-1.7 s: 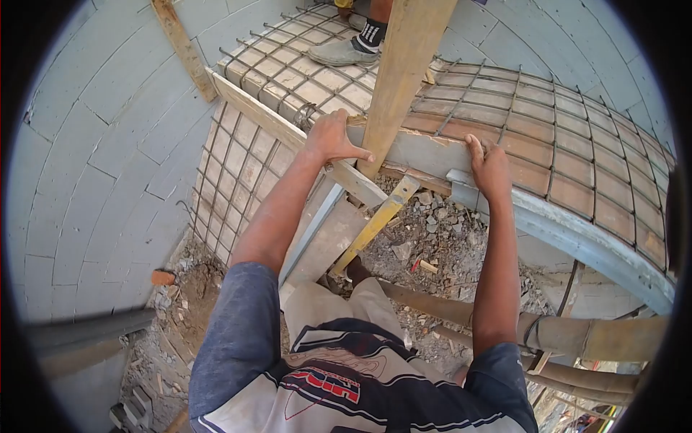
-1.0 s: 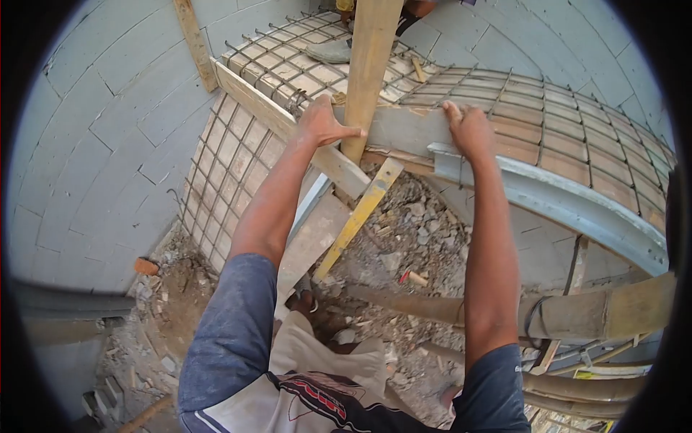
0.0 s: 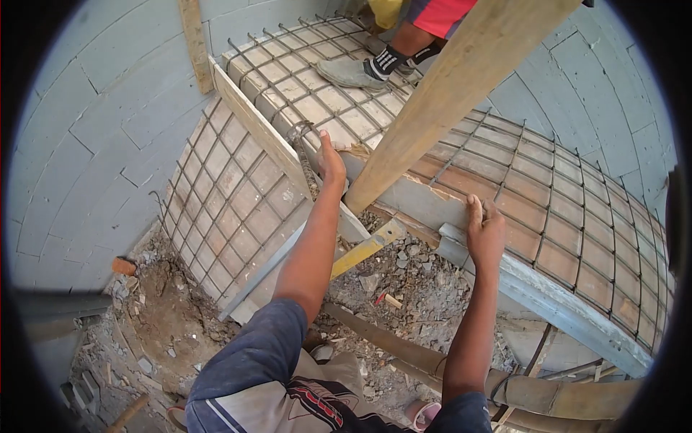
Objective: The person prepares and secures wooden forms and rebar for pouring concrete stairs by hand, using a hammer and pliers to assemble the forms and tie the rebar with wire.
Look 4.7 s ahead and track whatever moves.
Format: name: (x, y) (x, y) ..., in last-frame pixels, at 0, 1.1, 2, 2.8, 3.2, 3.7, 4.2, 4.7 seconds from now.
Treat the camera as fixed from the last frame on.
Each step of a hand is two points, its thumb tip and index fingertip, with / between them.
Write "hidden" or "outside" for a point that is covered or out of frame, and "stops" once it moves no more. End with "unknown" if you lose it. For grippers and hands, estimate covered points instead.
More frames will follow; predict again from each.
grey plywood panel with jagged edge: (409, 197) (410, 213) (403, 198) (408, 193) (411, 202) (408, 209) (412, 197) (414, 197)
left hand: (320, 131)/(339, 142) (329, 187)/(325, 173) (326, 224)/(318, 212) (362, 145)/(363, 149) (346, 148)/(359, 149) (320, 166)/(339, 157) (384, 119)/(395, 146) (369, 121)/(394, 143)
right hand: (471, 198)/(477, 207) (460, 198)/(477, 201) stops

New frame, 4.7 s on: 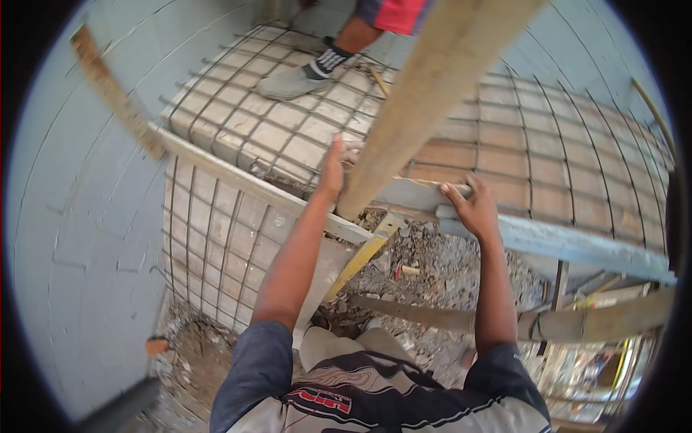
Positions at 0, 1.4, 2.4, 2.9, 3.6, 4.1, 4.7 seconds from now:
claw hammer: (275, 176) (275, 176) (275, 176) (275, 176) (272, 178) (261, 173) (449, 229)
left hand: (334, 136)/(364, 146) (348, 144)/(353, 153) (355, 149)/(362, 157) (358, 159)/(360, 166) (366, 162)/(370, 161) (369, 163)/(369, 154) (338, 149)/(348, 161)
right hand: (447, 186)/(463, 183) (453, 182)/(456, 190) (343, 237)/(356, 223) (332, 255)/(335, 234) (291, 201)/(299, 191) (300, 217)/(306, 213) (460, 272)/(462, 260)

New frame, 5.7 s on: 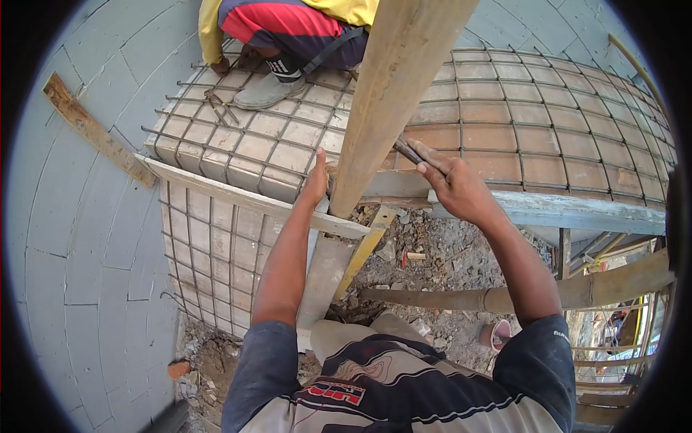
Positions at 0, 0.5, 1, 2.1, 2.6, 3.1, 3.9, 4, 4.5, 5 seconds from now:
claw hammer: (407, 150) (407, 134) (372, 126) (348, 117) (363, 119) (377, 122) (378, 111) (382, 113) (394, 110) (386, 113)
grey plywood panel with jagged edge: (394, 184) (394, 183) (396, 190) (388, 196) (388, 193) (399, 192) (396, 196) (398, 198) (422, 207) (397, 195)
left hand: (317, 150)/(328, 161) (319, 152)/(328, 161) (317, 173)/(315, 172) (312, 172)/(332, 181) (313, 174)/(328, 179) (321, 170)/(337, 173) (315, 178)/(323, 182) (314, 179)/(322, 184) (315, 186)/(320, 193) (315, 182)/(318, 188)
right hand: (423, 170)/(416, 151) (422, 138)/(427, 140) (393, 134)/(394, 134) (376, 136)/(368, 137) (388, 130)/(380, 132) (412, 141)/(383, 133) (414, 130)/(383, 125) (414, 131)/(385, 129) (412, 132)/(405, 134) (406, 127)/(396, 128)

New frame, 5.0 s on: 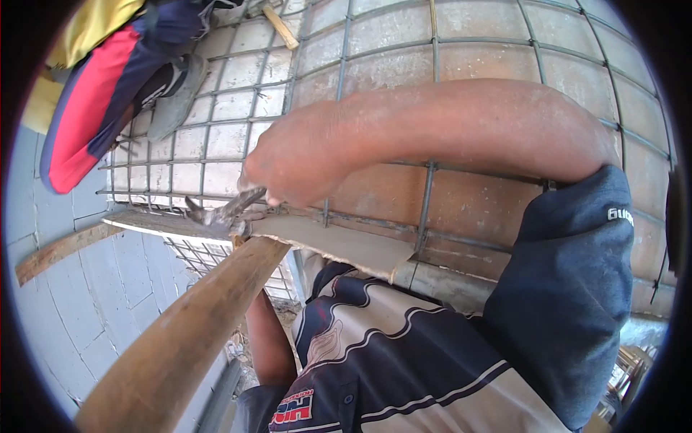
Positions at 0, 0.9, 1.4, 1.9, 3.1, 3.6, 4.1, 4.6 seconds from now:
claw hammer: (231, 209) (478, 351) (423, 346) (445, 375) hidden (460, 385) (428, 362) (436, 361)
grey plywood panel with jagged edge: (330, 241) (324, 201) (310, 222) (319, 249) stops
left hand: (245, 219)/(256, 213) (243, 212)/(251, 203) (215, 227)/(229, 202) (421, 322)/(418, 313) (477, 361)/(485, 347) (493, 366)/(493, 358) (461, 366)/(462, 363) (447, 362)/(448, 361)
right hand: (288, 195)/(280, 189) (436, 381)/(446, 345) (420, 358)/(429, 347) (435, 378)/(432, 376) (428, 379)/(415, 379) (460, 386)/(453, 385) (432, 362)/(428, 360) (440, 363)/(440, 361)

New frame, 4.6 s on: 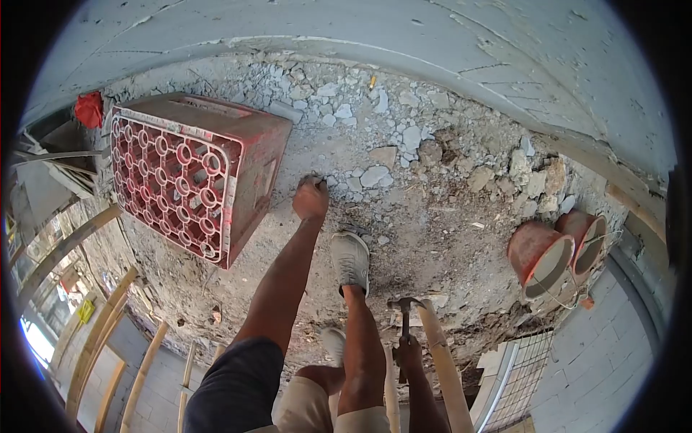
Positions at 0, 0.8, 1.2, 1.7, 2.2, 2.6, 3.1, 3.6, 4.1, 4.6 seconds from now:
claw hammer: (405, 319) (352, 386) (330, 410) outside outside outside outside outside outside outside
left hand: (322, 181)/(318, 181) (321, 199)/(314, 190) (252, 337)/(255, 327) (290, 361)/(284, 352) outside (501, 423)/(502, 419) (521, 428)/(521, 425) outside outside outside
right hand: (403, 337)/(401, 343) (346, 371)/(346, 369) (319, 417)/(317, 417) outside outside outside/(427, 432) outside outside outside outside

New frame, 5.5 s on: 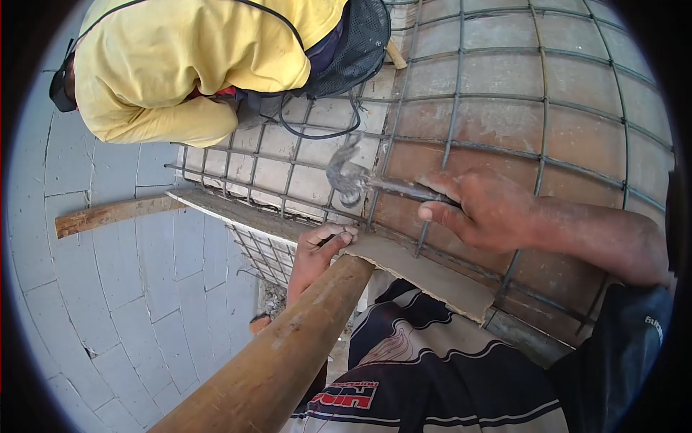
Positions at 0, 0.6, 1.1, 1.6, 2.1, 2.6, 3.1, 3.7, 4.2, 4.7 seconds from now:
claw hammer: (381, 184) (363, 208) (359, 208) (361, 210) (355, 212) (351, 170) (333, 142) (367, 107) (364, 189) (375, 225)
left hand: (349, 238)/(353, 233) (348, 238)/(354, 237) (348, 240)/(354, 238) (347, 241)/(355, 240) (318, 240)/(352, 239) (299, 238)/(356, 247) (297, 238)/(358, 250) (295, 242)/(309, 214) (297, 255)/(307, 214) (295, 263)/(306, 217)
right hand: (431, 211)/(431, 186) (409, 232)/(405, 203) (401, 234)/(396, 204) (404, 229)/(396, 201) (399, 235)/(392, 201) (405, 206)/(393, 167) (392, 197)/(378, 153) (393, 200)/(387, 151) (394, 220)/(383, 173) (422, 262)/(425, 230)

